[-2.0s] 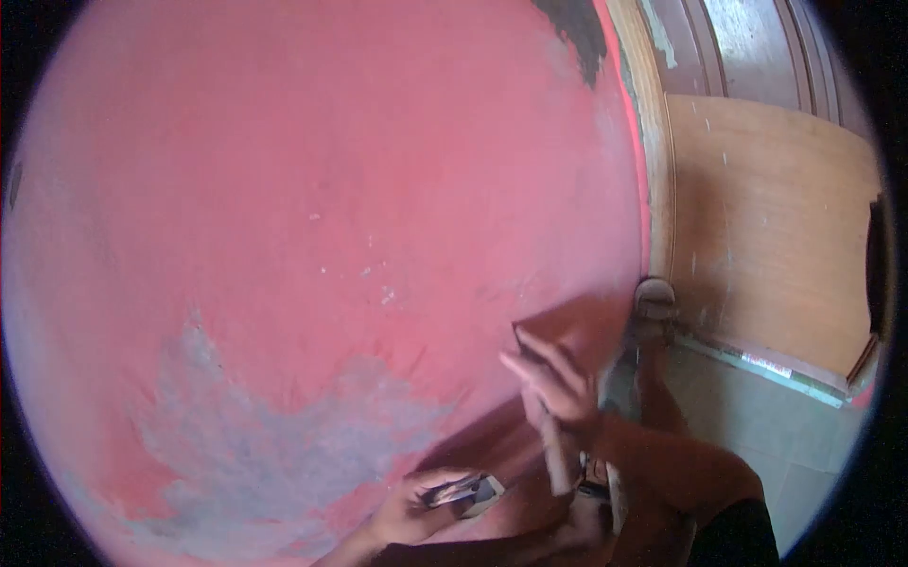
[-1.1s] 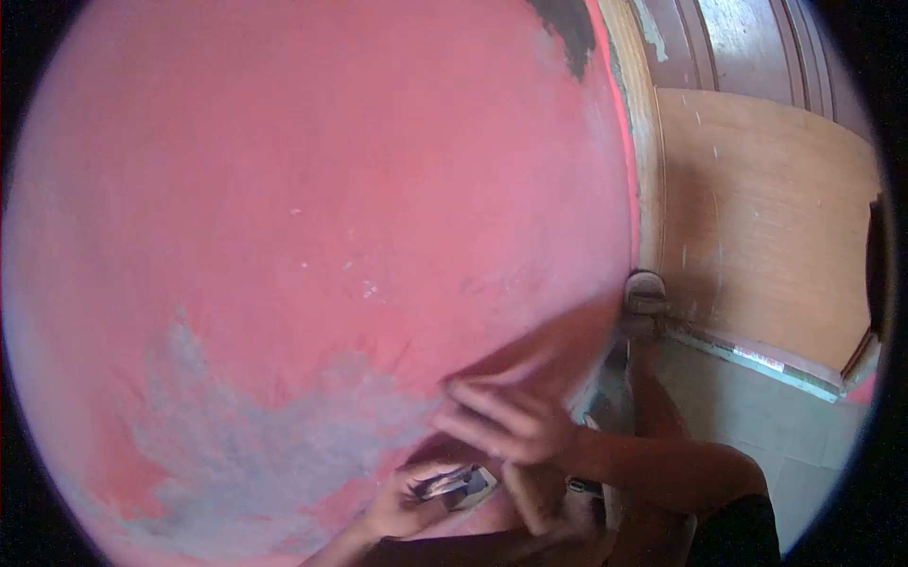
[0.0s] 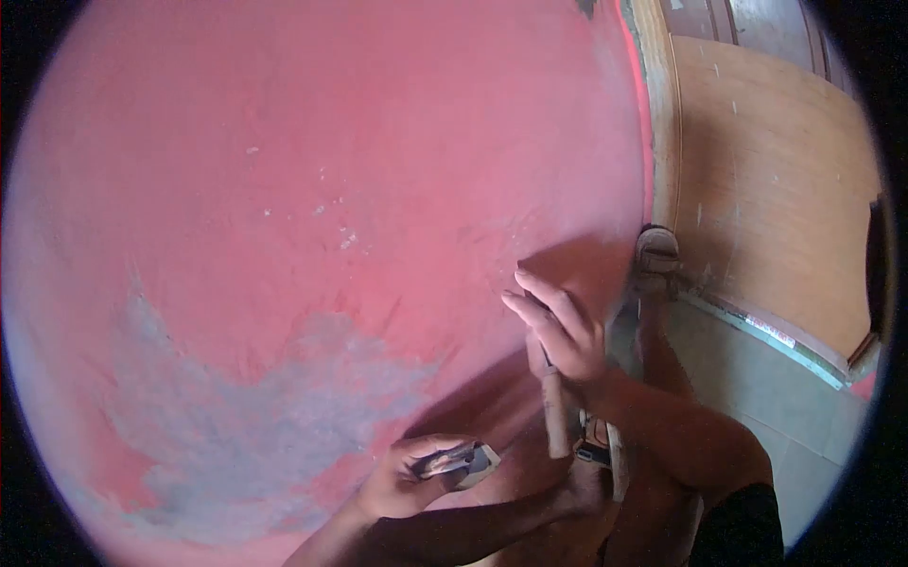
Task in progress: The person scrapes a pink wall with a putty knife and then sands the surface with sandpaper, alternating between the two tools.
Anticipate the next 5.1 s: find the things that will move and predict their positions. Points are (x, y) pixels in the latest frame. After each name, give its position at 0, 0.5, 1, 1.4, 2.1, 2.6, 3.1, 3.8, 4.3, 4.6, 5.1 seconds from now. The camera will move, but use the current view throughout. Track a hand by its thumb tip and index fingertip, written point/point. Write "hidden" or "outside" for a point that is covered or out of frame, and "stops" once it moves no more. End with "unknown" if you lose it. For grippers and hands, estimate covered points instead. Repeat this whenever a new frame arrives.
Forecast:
putty knife with wooden handle: (548, 364) (520, 407) (485, 439) (506, 426) (541, 346) (528, 360) (501, 408) (549, 335) (533, 362) (522, 399) (470, 459)
folded grey sandpaper: (461, 465) (458, 461) (457, 463) (464, 465) (464, 470) (464, 465) (460, 465) (467, 476) (466, 474) (465, 480) (401, 498)
left hand: (453, 480)/(469, 443) (455, 476)/(472, 443) (469, 475)/(487, 447) (464, 478)/(485, 450) (459, 483)/(478, 454) (457, 481)/(476, 449) (462, 476)/(480, 447) (460, 488)/(478, 460) (461, 487)/(481, 458) (460, 493)/(482, 464) (420, 505)/(444, 506)
right hand: (517, 348)/(500, 307) (499, 364)/(473, 343) (464, 394)/(429, 369) (481, 375)/(456, 357) (522, 314)/(507, 278) (520, 325)/(507, 282) (480, 380)/(458, 336) (537, 306)/(533, 263) (512, 336)/(512, 277) (497, 366)/(474, 335) (449, 437)/(402, 405)

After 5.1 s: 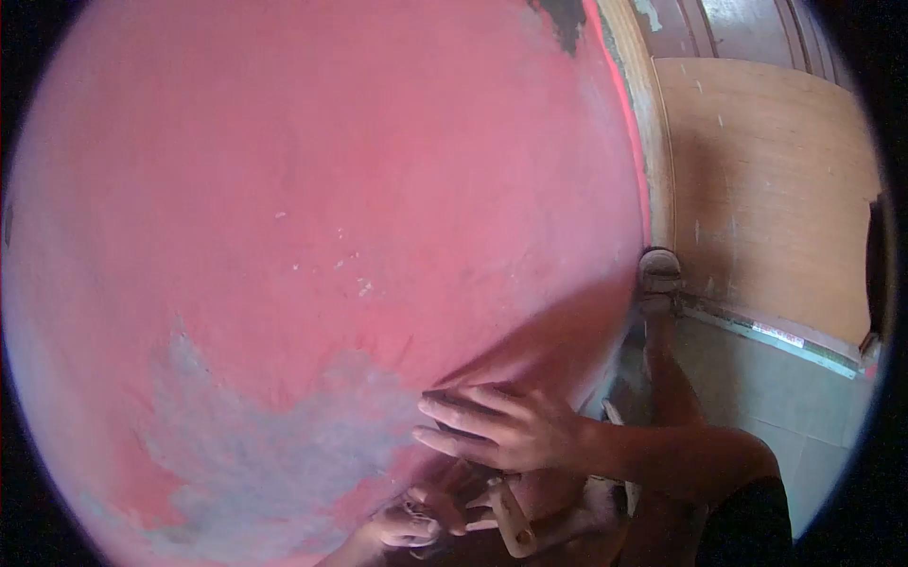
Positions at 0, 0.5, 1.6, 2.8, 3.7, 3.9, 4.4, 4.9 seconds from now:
putty knife with wooden handle: (488, 473) (474, 441) (470, 470) (497, 504) (513, 488) (509, 486) (500, 496) (480, 476)
folded grey sandpaper: (423, 517) (474, 481) (442, 414) (519, 275) (447, 359) (519, 287) (521, 282) (443, 349)
left hand: (441, 523)/(465, 524) (459, 479)/(489, 483) (448, 474)/(468, 447) (494, 513)/(524, 496) (510, 489)/(535, 473) (502, 497)/(530, 477) (495, 505)/(521, 489) (494, 501)/(495, 474)
right hand: (468, 454)/(424, 426) (498, 394)/(454, 369) (494, 427)/(469, 406) (455, 363)/(488, 283) (449, 440)/(448, 361) (486, 367)/(510, 295) (464, 381)/(493, 302) (452, 434)/(437, 368)

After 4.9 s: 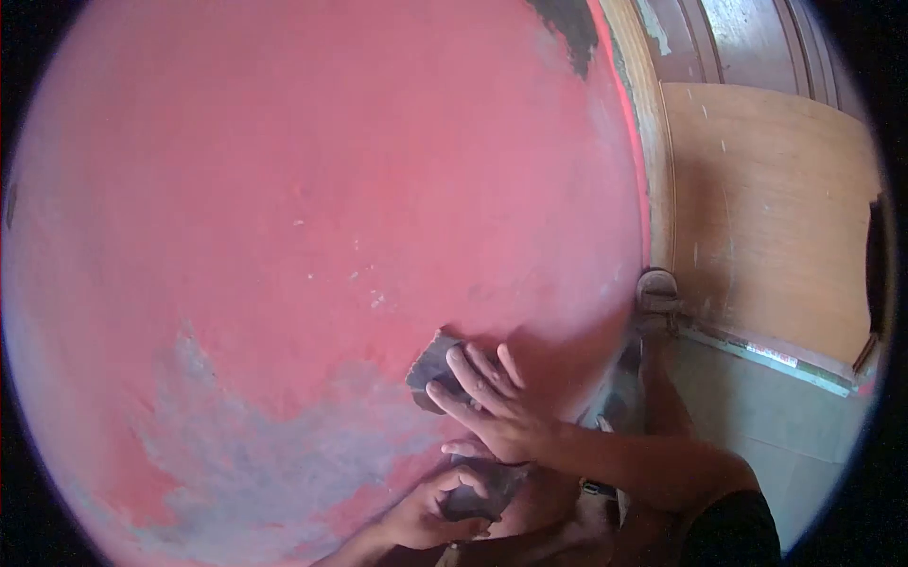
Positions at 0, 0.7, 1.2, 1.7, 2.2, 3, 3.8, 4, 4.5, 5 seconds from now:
putty knife with wooden handle: (474, 499) (441, 493) (454, 501) (458, 504) (462, 514) (466, 516) stops
folded grey sandpaper: (440, 369) (512, 262) (464, 349) (459, 357) (550, 293) (540, 294) (550, 289) (443, 368) (443, 366) (559, 277)
left hand: (487, 524)/(490, 497) (458, 513)/(443, 442) (470, 508)/(493, 484) (479, 515)/(501, 488) (469, 523)/(496, 489) (474, 524)/(504, 492) (479, 524)/(508, 492) (483, 512)/(510, 482) (481, 519)/(511, 490) (481, 522)/(510, 493)
right hand: (446, 456)/(433, 387) (456, 351)/(494, 276) (435, 448)/(458, 366) (466, 417)/(474, 348) (488, 384)/(526, 311) (484, 389)/(509, 322) (491, 383)/(513, 317) (448, 474)/(437, 398) (459, 445)/(454, 373) (497, 374)/(519, 307)

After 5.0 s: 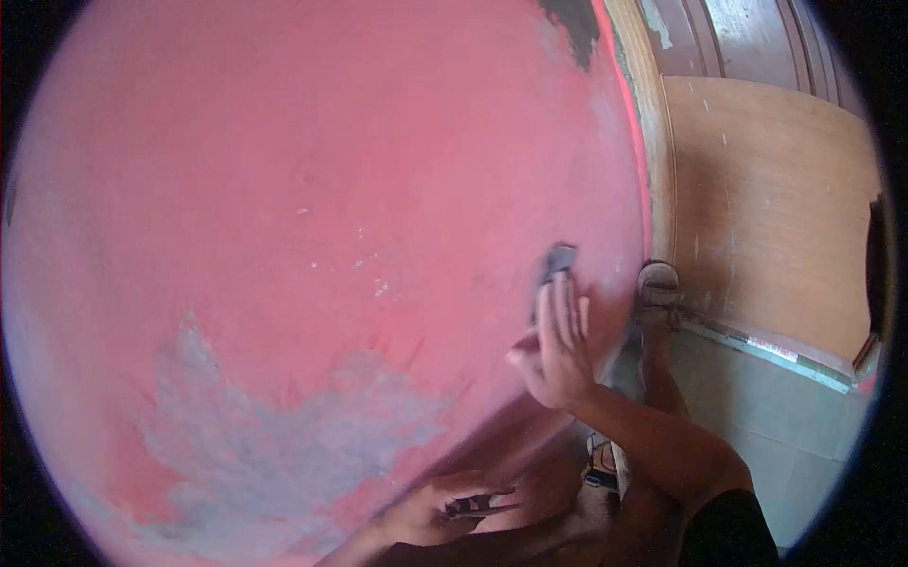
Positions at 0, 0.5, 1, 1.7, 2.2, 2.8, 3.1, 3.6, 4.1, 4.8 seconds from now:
putty knife with wooden handle: (471, 509) (474, 505) (479, 503) (474, 503) (469, 496) (471, 498) (470, 496) (475, 489) stops
folded grey sandpaper: (558, 272) (542, 285) (450, 346) (490, 300) (522, 271) (464, 322) (535, 269) (496, 332) (459, 315) (536, 294)
left hand: (482, 518)/(510, 489) (485, 515)/(512, 485) (492, 508)/(522, 479) (485, 514)/(517, 483) (483, 505)/(510, 477) (487, 504)/(511, 477) (487, 506)/(511, 479) (490, 500)/(512, 472) stops
right hand: (497, 370)/(518, 303) (479, 385)/(516, 311) (447, 457)/(441, 382) (464, 379)/(481, 315) (492, 331)/(523, 270) (464, 365)/(454, 328) (487, 339)/(515, 274) (480, 376)/(510, 300) (436, 404)/(451, 318) (474, 392)/(512, 308)

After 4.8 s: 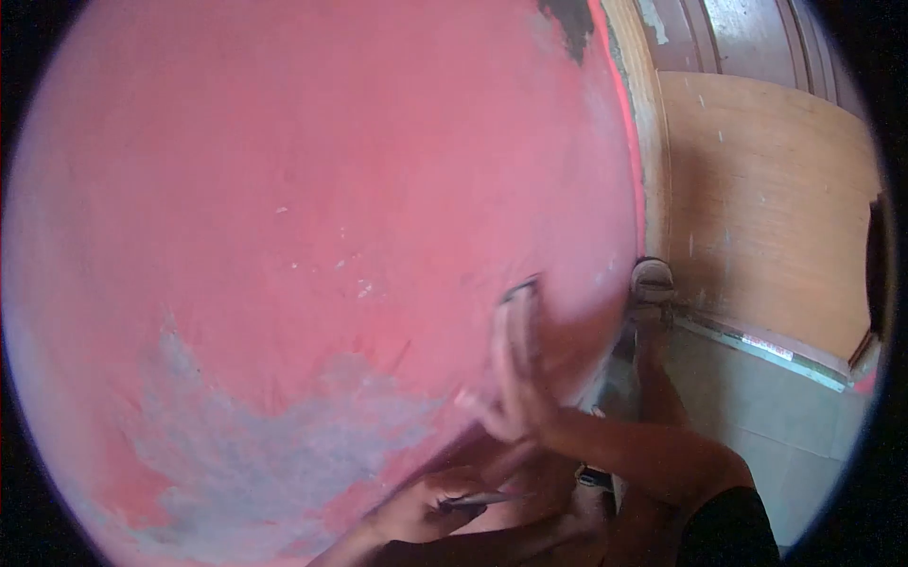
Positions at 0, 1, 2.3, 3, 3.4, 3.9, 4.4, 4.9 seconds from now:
putty knife with wooden handle: (464, 502) (481, 496) (490, 504) (493, 497) (499, 502) (490, 495) (497, 498) (497, 502)
folded grey sandpaper: (519, 298) (438, 370) (468, 331) (424, 377) (469, 325) (428, 377) (437, 363) (482, 312)
left hand: (480, 510)/(500, 494) (492, 513)/(507, 489) (510, 510)/(527, 480) (511, 513)/(527, 490) (512, 514)/(534, 488) (506, 513)/(520, 491) (510, 514)/(526, 488) (507, 521)/(522, 500)
right hand: (455, 401)/(493, 313) (449, 453)/(444, 373) (468, 418)/(468, 343) (438, 462)/(432, 381) (444, 445)/(459, 351) (451, 457)/(436, 385) (459, 443)/(450, 364) (471, 405)/(476, 332)

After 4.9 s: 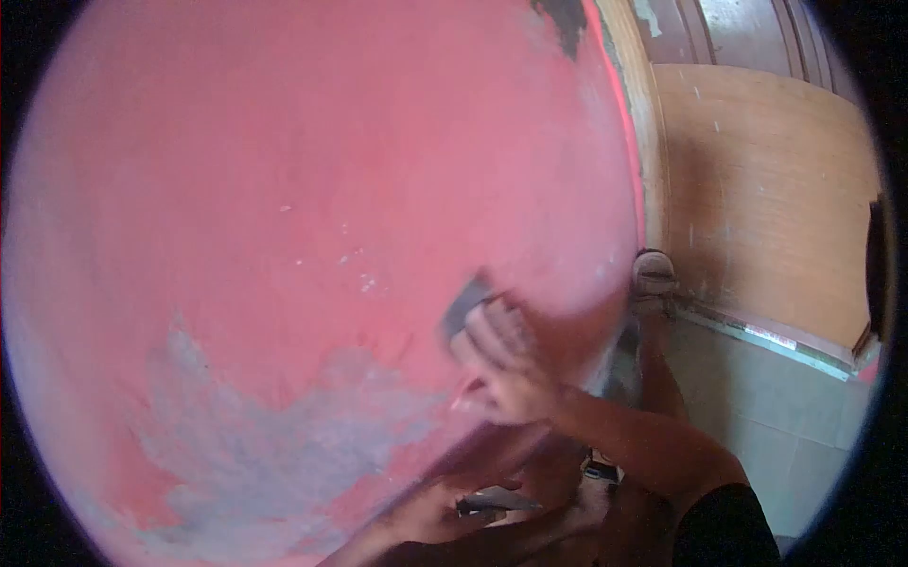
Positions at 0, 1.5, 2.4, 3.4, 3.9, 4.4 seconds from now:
folded grey sandpaper: (467, 312) (479, 297) (456, 319) (484, 301) (495, 317) (484, 323)
left hand: (497, 520)/(511, 498) (507, 509)/(522, 487) stops
right hand: (458, 405)/(459, 332) (446, 417)/(468, 326) (449, 438)/(457, 347) (476, 395)/(481, 324) (466, 403)/(484, 328) (455, 424)/(482, 337)

